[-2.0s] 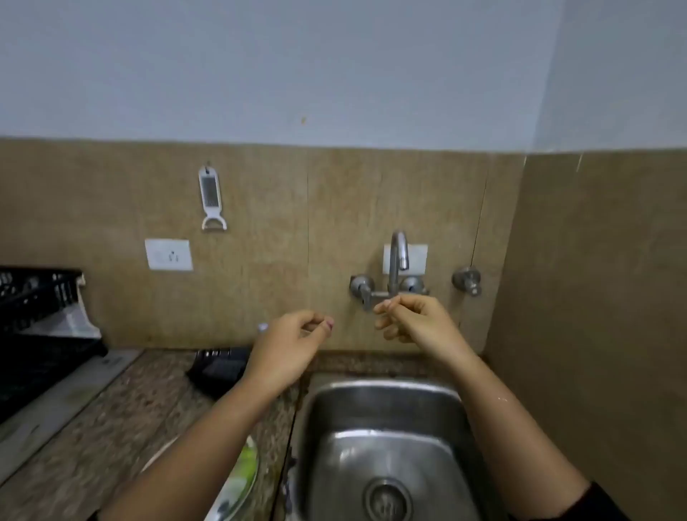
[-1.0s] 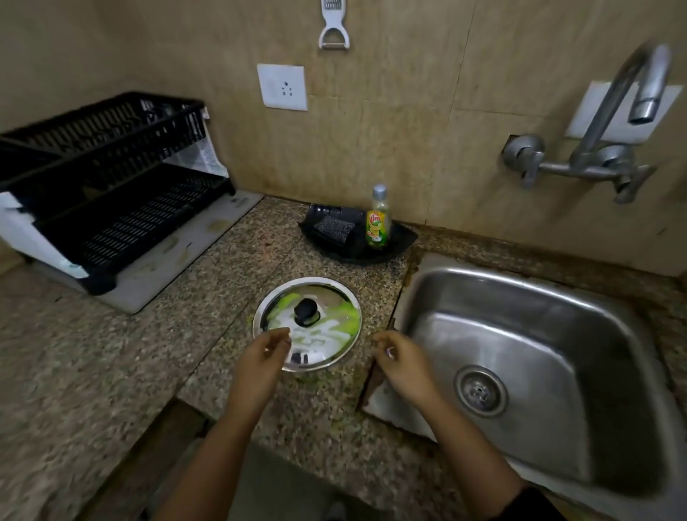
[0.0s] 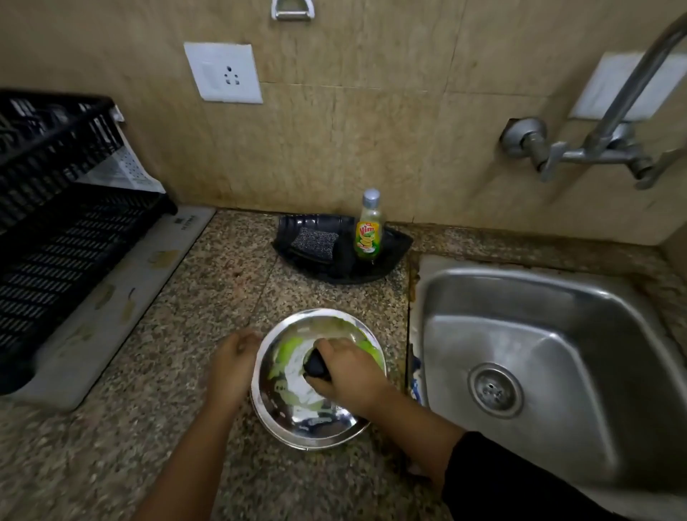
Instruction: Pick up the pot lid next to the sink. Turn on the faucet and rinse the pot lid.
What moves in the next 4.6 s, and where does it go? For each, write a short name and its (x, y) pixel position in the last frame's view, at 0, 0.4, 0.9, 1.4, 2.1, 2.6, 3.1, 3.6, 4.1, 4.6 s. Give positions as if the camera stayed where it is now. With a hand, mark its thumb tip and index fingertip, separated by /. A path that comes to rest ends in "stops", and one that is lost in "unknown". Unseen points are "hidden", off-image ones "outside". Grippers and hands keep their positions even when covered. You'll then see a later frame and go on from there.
steel pot lid with black knob: (318, 377) (373, 333) (609, 302) (673, 290) (644, 276) (623, 278) (635, 274) (640, 273) (617, 271) (621, 292)
left hand: (262, 334)/(261, 330) (314, 276)/(328, 290) (472, 245)/(484, 269) (517, 228)/(522, 252) (506, 226)/(515, 245) (498, 235)/(502, 253) (511, 229)/(512, 250) (531, 220)/(522, 245) (504, 231)/(517, 249) (521, 227)/(519, 252)
right hand: (308, 375)/(319, 351) (358, 338)/(371, 308) (625, 283)/(615, 284) (675, 148)/(654, 158) (666, 179)/(650, 179) (596, 272)/(590, 239) (590, 247)/(578, 217) (558, 224)/(554, 192) (574, 216)/(574, 214) (562, 221)/(582, 251)

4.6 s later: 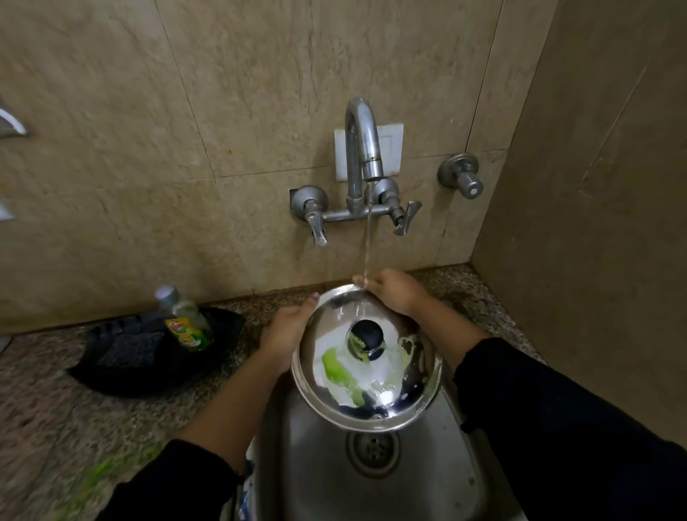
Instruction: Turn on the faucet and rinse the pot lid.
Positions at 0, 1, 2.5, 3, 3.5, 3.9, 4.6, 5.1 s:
steel pot lid with black knob: (366, 356) (357, 316) (359, 324) (363, 302) (372, 323) (369, 329) (378, 350) (379, 355)
left hand: (316, 292)/(325, 314) (299, 300)/(315, 311) (301, 294)/(317, 308) (306, 275)/(321, 289) (316, 289)/(331, 307) (312, 296)/(330, 310) (335, 282)/(345, 304) (334, 293)/(346, 312)
right hand: (355, 274)/(377, 299) (334, 358)/(315, 328) (351, 317)/(342, 291) (348, 291)/(352, 282) (338, 286)/(336, 274) (350, 297)/(339, 290) (353, 274)/(373, 295) (346, 290)/(342, 287)

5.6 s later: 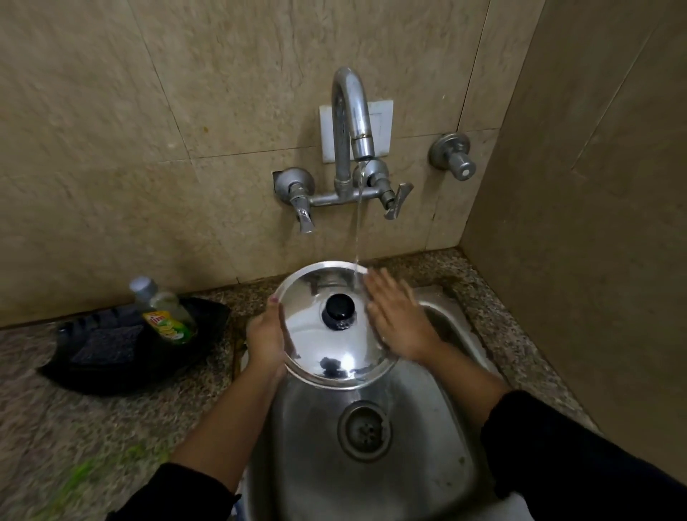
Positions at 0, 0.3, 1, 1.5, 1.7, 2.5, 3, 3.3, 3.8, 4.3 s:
steel pot lid with black knob: (336, 323) (326, 320) (363, 321) (340, 358) (321, 354) (356, 350) (352, 328) (370, 322) (376, 332) (362, 342)
left hand: (275, 295)/(291, 308) (262, 304)/(280, 314) (302, 290)/(320, 306) (283, 327)/(295, 338) (263, 324)/(295, 357) (292, 320)/(314, 328) (308, 306)/(315, 315) (322, 297)/(330, 302) (310, 293)/(330, 311) (325, 312)/(325, 308)
right hand: (368, 300)/(365, 272) (338, 350)/(337, 313) (383, 315)/(371, 283) (349, 415)/(331, 383) (347, 343)/(338, 337) (321, 373)/(311, 332) (347, 351)/(337, 312) (324, 324)/(325, 283) (339, 327)/(332, 288) (343, 268)/(351, 283)

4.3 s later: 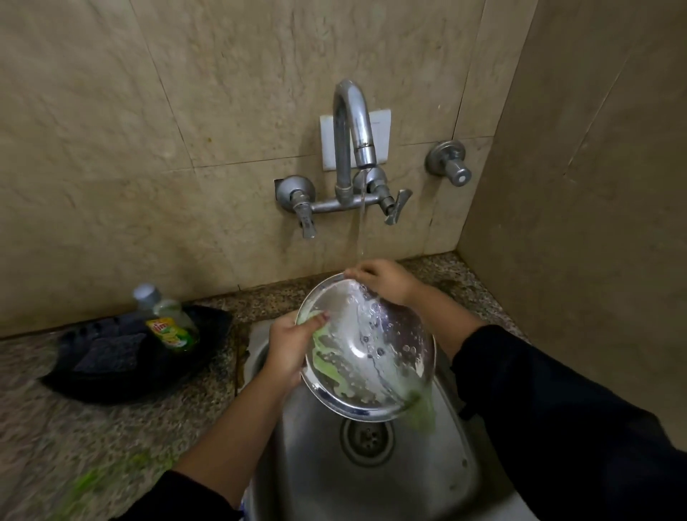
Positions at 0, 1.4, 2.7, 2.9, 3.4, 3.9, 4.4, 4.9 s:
steel pot lid with black knob: (365, 346) (362, 331) (356, 333) (376, 313) (375, 320) (371, 326) (374, 342) (363, 348)
left hand: (328, 317)/(328, 313) (324, 305)/(328, 299) (305, 287)/(320, 297) (312, 277)/(334, 286) (312, 283)/(334, 295) (334, 318)/(337, 304) (345, 320)/(346, 307) (337, 320)/(339, 308)
right hand: (344, 273)/(352, 288) (368, 244)/(376, 268) (370, 266)/(379, 258) (317, 306)/(318, 267) (320, 315)/(321, 275) (332, 311)/(310, 295) (364, 274)/(357, 265) (354, 272)/(357, 266)

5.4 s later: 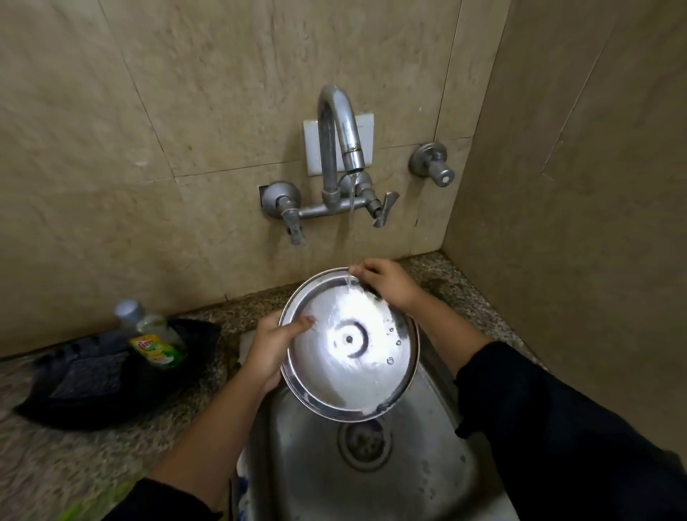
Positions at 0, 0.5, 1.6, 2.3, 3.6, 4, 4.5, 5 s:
steel pot lid with black knob: (349, 343) (353, 357) (334, 352) (350, 344) (351, 331) (347, 325) (353, 342) (337, 315)
left hand: (315, 320)/(317, 312) (329, 318)/(331, 308) (283, 347)/(298, 353) (298, 302)/(311, 312) (304, 291)/(313, 299) (295, 287)/(306, 298) (309, 288)/(317, 301) (282, 287)/(296, 306)
right hand: (348, 266)/(357, 283) (325, 280)/(346, 292) (358, 369)/(355, 362) (348, 274)/(363, 290) (343, 256)/(368, 284) (354, 239)/(362, 264) (330, 266)/(361, 280) (360, 297)/(346, 278)

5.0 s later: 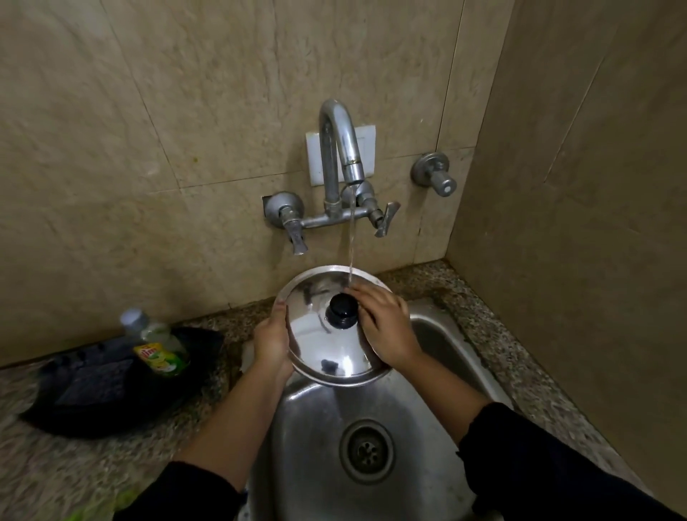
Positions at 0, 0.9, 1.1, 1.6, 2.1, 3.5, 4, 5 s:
steel pot lid with black knob: (338, 324) (334, 323) (333, 337) (354, 356) (356, 355) (338, 343) (325, 329) (351, 341)
left hand: (284, 296)/(298, 315) (283, 297)/(295, 312) (276, 310)/(290, 316) (324, 293)/(320, 321) (327, 290)/(330, 308) (285, 303)/(298, 314) (267, 318)/(283, 327) (309, 289)/(320, 299)
right hand: (362, 307)/(347, 287) (363, 318)/(378, 293) (389, 302)/(384, 307) (363, 282)/(382, 307) (331, 288)/(347, 297) (372, 292)/(367, 278) (337, 377)/(318, 349) (350, 304)/(331, 280)

